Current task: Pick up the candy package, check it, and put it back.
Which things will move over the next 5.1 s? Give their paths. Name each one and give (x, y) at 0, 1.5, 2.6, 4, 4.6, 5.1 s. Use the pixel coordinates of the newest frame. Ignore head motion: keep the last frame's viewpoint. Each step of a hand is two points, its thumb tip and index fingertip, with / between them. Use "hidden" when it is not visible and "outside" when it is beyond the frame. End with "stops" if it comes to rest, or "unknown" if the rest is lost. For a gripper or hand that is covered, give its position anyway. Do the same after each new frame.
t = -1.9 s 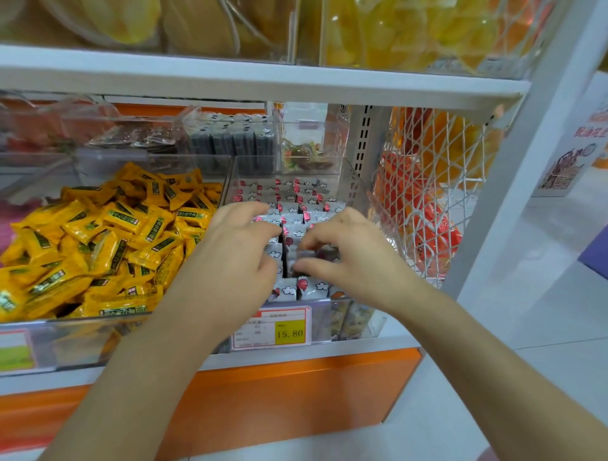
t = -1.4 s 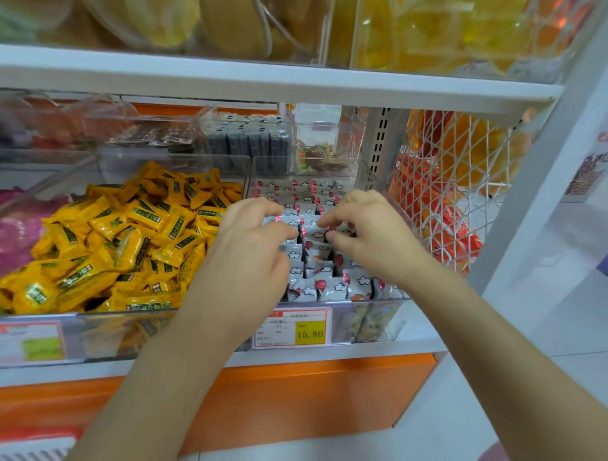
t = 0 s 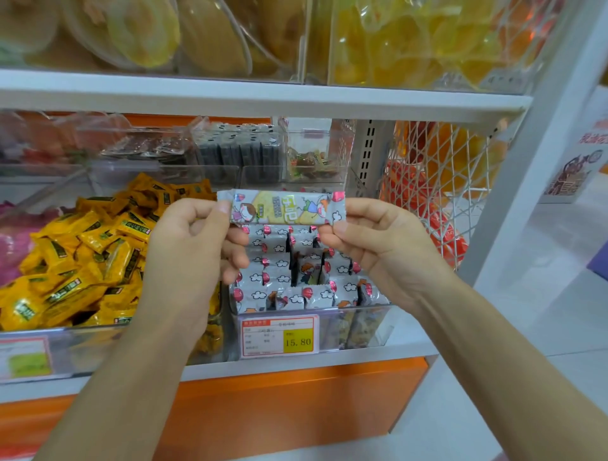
grey cartoon candy package: (282, 207) (313, 239) (361, 201) (308, 261) stops
grey cartoon candy package: hidden hidden hidden (304, 244) (309, 223) (308, 213)
left hand: (222, 199)/(232, 211) (291, 236)/(297, 218) (323, 252)/(315, 218) (282, 251)/(288, 243) (274, 237)/(283, 224) (269, 213)/(278, 210)
right hand: (331, 229)/(335, 206) (336, 214)/(344, 226) (367, 192)/(375, 192) (315, 225)/(295, 229) (315, 193)/(320, 200) (352, 194)/(352, 199)

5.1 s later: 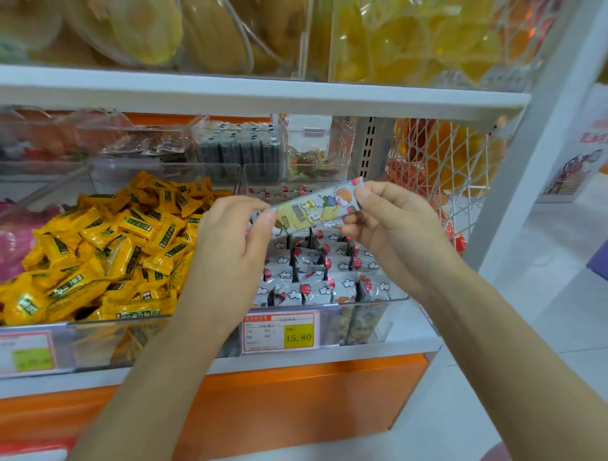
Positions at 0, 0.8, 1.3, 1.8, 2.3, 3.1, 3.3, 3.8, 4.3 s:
grey cartoon candy package: (309, 209) (306, 205) (295, 213) (307, 229) (292, 224) (309, 228) (301, 245) stops
grey cartoon candy package: hidden hidden hidden hidden hidden hidden hidden (294, 228) (303, 212)
left hand: (270, 209)/(278, 207) (274, 220)/(287, 209) (260, 204)/(267, 183) (286, 230)/(283, 206) (258, 198)/(257, 221) (286, 241)/(276, 216) (285, 239)/(279, 213) (283, 238)/(279, 213) (271, 228)/(270, 195)
right hand: (352, 191)/(352, 196) (356, 202)/(358, 199) (341, 206)/(337, 210) (340, 207)/(337, 221) (323, 206)/(312, 199) (291, 220)/(305, 194) (288, 235)/(300, 250) (290, 224)/(294, 224) (304, 192)/(309, 195)

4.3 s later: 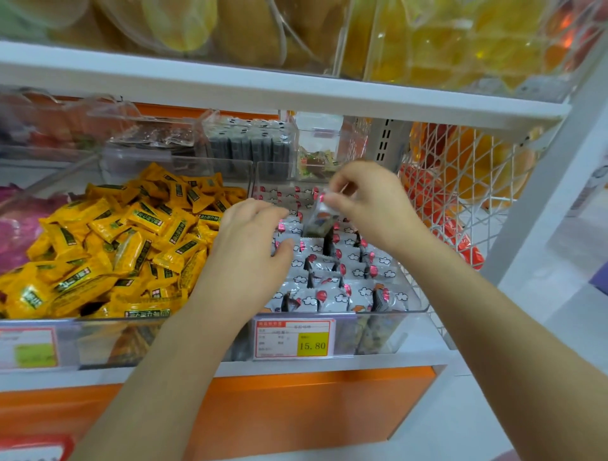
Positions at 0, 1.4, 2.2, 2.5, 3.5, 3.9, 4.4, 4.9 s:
grey cartoon candy package: (321, 215) (345, 207) (339, 235) (336, 245) (340, 210) (386, 199) (335, 214) (314, 232)
left hand: (288, 230)/(287, 195) (290, 210)/(311, 195) (316, 226)/(323, 205) (311, 225)/(300, 238) (302, 201)/(311, 193) (325, 235)/(312, 217) (320, 246)/(321, 234) (311, 241)/(296, 218)
right hand: (323, 194)/(328, 198) (388, 192)/(386, 207) (359, 209)/(365, 223) (351, 212)/(353, 224) (352, 221)/(354, 185) (379, 199)/(388, 186) (317, 219)/(321, 188) (329, 213)/(304, 216)

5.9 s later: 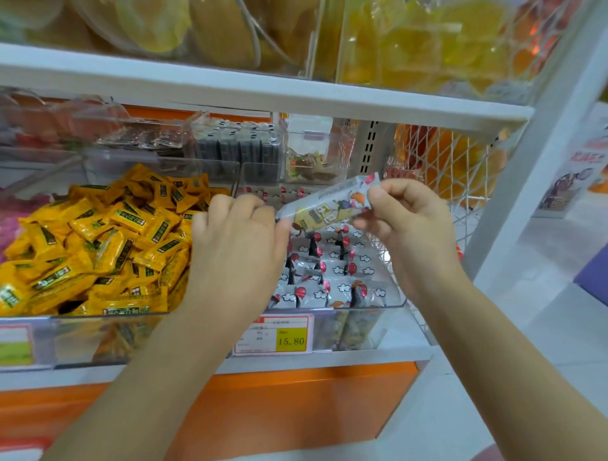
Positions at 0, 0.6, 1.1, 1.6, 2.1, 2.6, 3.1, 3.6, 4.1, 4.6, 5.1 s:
grey cartoon candy package: (328, 205) (330, 206) (337, 213) (324, 226) (330, 241) (330, 237) (349, 205) (336, 189) (299, 224) hidden hidden
grey cartoon candy package: hidden hidden hidden hidden hidden hidden hidden hidden hidden (294, 202) (324, 181)
left hand: (286, 213)/(272, 207) (265, 187)/(283, 213) (291, 218)/(307, 201) (299, 214)/(306, 190) (307, 220)/(301, 234) (309, 212)/(317, 217) (306, 202)/(278, 166) (322, 241)/(302, 217) (322, 250)/(301, 224) (322, 252)/(301, 223) (283, 209)/(268, 181)
right hand: (369, 192)/(368, 195) (376, 213)/(364, 205) (385, 199)/(376, 206) (358, 221)/(352, 212) (353, 217)/(352, 227) (358, 214)/(357, 235) (365, 203)/(382, 191) (342, 184)/(356, 166) (294, 217)/(291, 218) (286, 199)/(289, 205) (359, 160)/(359, 161)

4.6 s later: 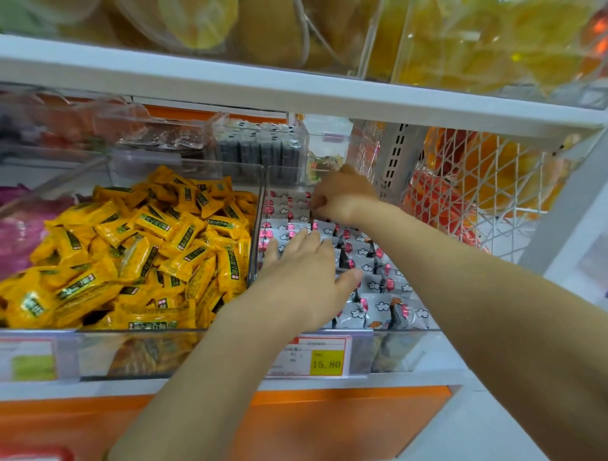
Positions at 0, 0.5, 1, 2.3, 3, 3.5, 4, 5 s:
grey cartoon candy package: (321, 209) (359, 189) (350, 208) (367, 244) (359, 253) (350, 238) (337, 215) (396, 205)
left hand: (357, 265)/(331, 232) (317, 218)/(300, 188) (294, 200)/(299, 212) (353, 237)/(359, 225) (329, 235)/(345, 247) (323, 216)/(334, 186) (306, 203)/(310, 203) (333, 229)/(320, 240)
right hand: (313, 205)/(316, 212) (399, 167)/(400, 168) (404, 217)/(400, 214) (392, 222)/(388, 234) (388, 220)/(384, 228) (385, 227)/(381, 243) (380, 223)/(366, 201) (407, 194)/(419, 177)

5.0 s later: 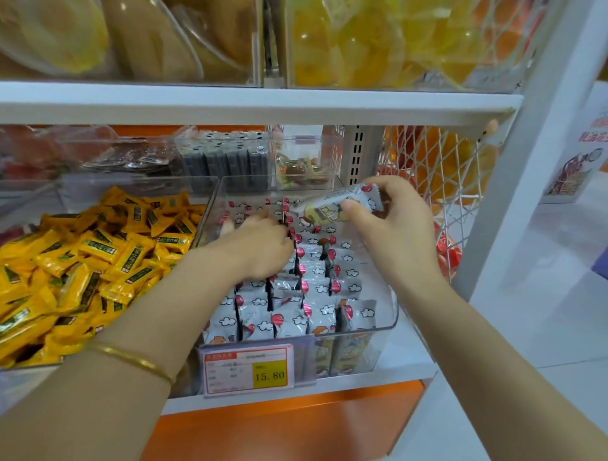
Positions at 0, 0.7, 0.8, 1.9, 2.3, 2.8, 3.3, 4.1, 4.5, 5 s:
grey cartoon candy package: (337, 205) (281, 221) hidden hidden hidden hidden hidden hidden hidden hidden
grey cartoon candy package: hidden hidden hidden (304, 214) (304, 227) (312, 223) (329, 223) (326, 219) (306, 228) (318, 243)
left hand: (286, 235)/(279, 246) (285, 247)/(276, 224) (285, 250)/(276, 224) (261, 221)/(247, 196) (247, 220)/(260, 232) (245, 216)/(256, 224) (274, 248)/(287, 220) (262, 233)/(271, 232) (259, 234)/(260, 209) (282, 253)/(293, 213)
right hand: (344, 194)/(357, 175) (274, 218)/(269, 220) (280, 195)/(270, 200) (350, 193)/(351, 198) (349, 236)/(349, 223) (370, 222)/(370, 221) (388, 221)/(392, 219) (385, 222)/(389, 217) (362, 216)/(351, 223) (346, 232)/(351, 221)

